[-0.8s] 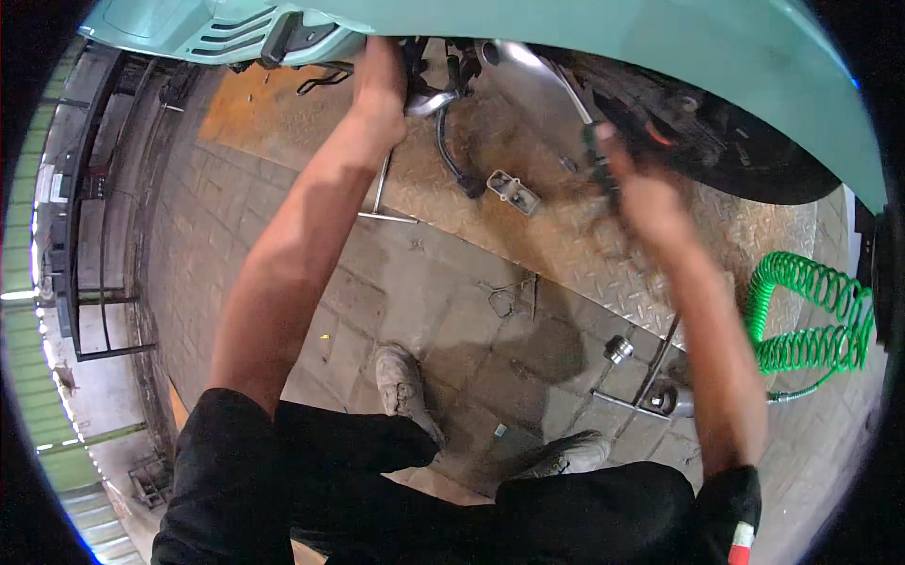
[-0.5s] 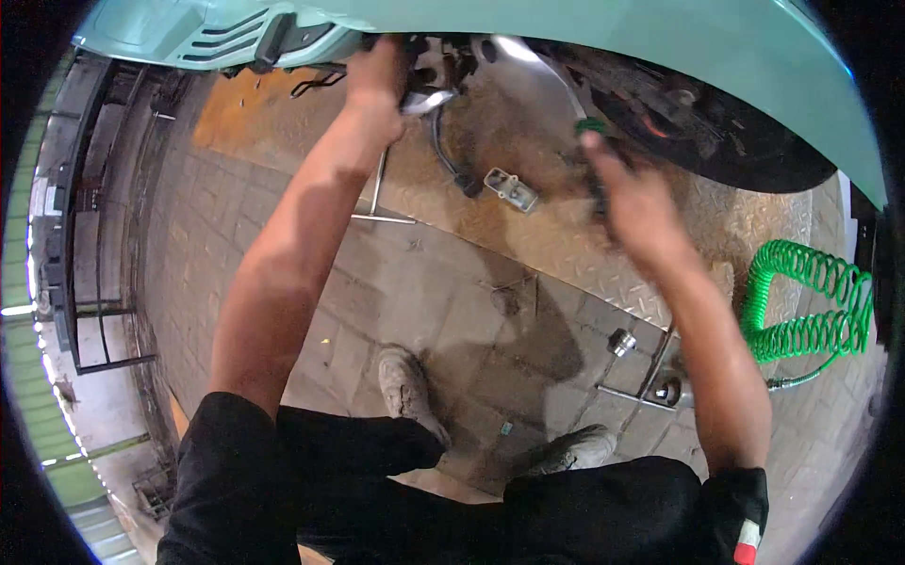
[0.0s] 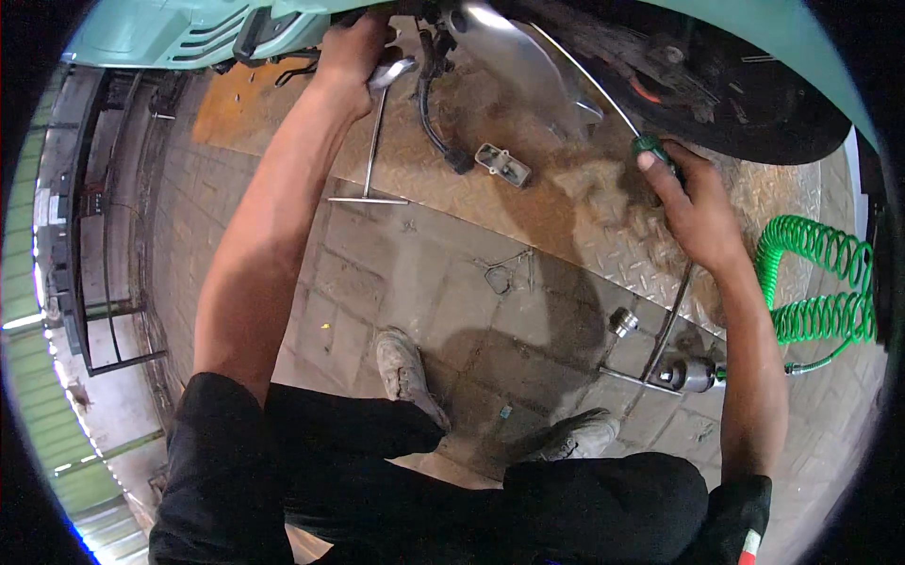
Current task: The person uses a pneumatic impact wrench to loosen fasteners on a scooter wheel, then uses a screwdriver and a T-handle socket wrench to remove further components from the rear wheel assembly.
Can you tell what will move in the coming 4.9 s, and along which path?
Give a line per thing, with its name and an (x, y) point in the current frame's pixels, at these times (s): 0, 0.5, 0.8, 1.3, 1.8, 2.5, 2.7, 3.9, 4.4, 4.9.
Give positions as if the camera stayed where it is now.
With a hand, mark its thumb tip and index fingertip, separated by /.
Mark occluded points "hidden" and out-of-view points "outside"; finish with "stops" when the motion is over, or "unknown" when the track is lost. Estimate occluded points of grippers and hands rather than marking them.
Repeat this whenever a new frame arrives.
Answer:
green-handled screwdriver: (629, 127) (613, 115) (638, 91) (442, 97) (585, 386) (523, 360) (508, 353) stops
left hand: (375, 9)/(380, 18) (382, 7)/(384, 19) (378, 9)/(385, 24) outside (525, 126)/(511, 128) (680, 81)/(689, 94) (701, 129)/(697, 134) (630, 376)/(638, 352) (631, 374)/(638, 349) (666, 200)/(676, 143)
right hand: (646, 158)/(653, 166) (631, 141)/(633, 141) (650, 110)/(656, 106) (405, 156)/(441, 198) (583, 415)/(597, 383) (601, 391)/(635, 372) (602, 392)/(637, 372) (620, 388)/(647, 366) (623, 390)/(646, 373) (703, 315)/(724, 291)

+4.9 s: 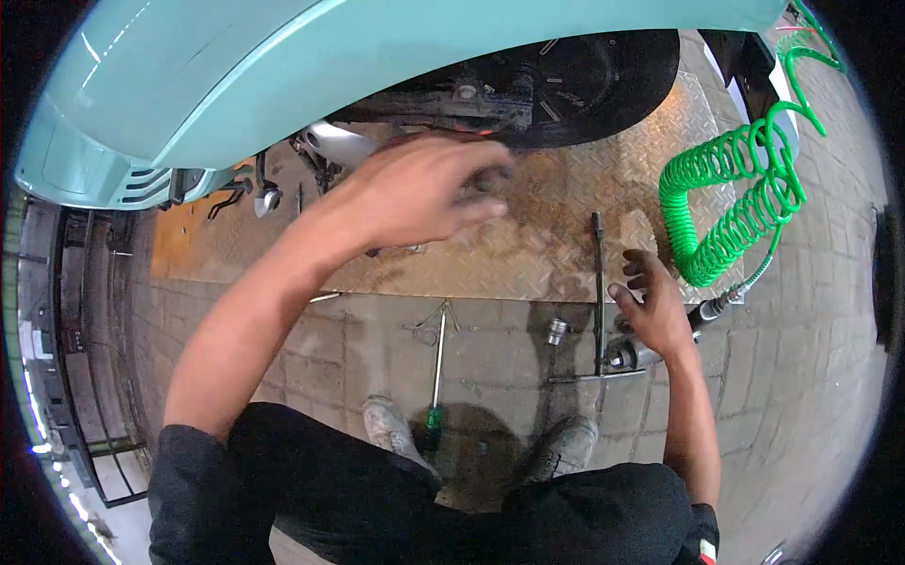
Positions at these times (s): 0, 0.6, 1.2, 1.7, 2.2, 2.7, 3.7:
pneumatic impact wrench: (643, 350) (643, 350) (651, 347) (578, 427) (613, 398) (649, 403) (535, 288)
chrome socket: (557, 332) (557, 332) (557, 317) (541, 282) (548, 275) (582, 298) (546, 190)
left hand: (496, 214)/(496, 162) (458, 278)/(464, 248) (558, 326)/(561, 302) (540, 257)/(549, 249) (544, 244)/(573, 256) (586, 261)/(604, 284) (555, 161)/(566, 186)
right hand: (617, 291)/(632, 260) (638, 369)/(656, 328) (667, 325)/(669, 306) (607, 470)/(619, 414) (592, 468)/(619, 409) (623, 468)/(626, 416) (551, 324)/(572, 293)

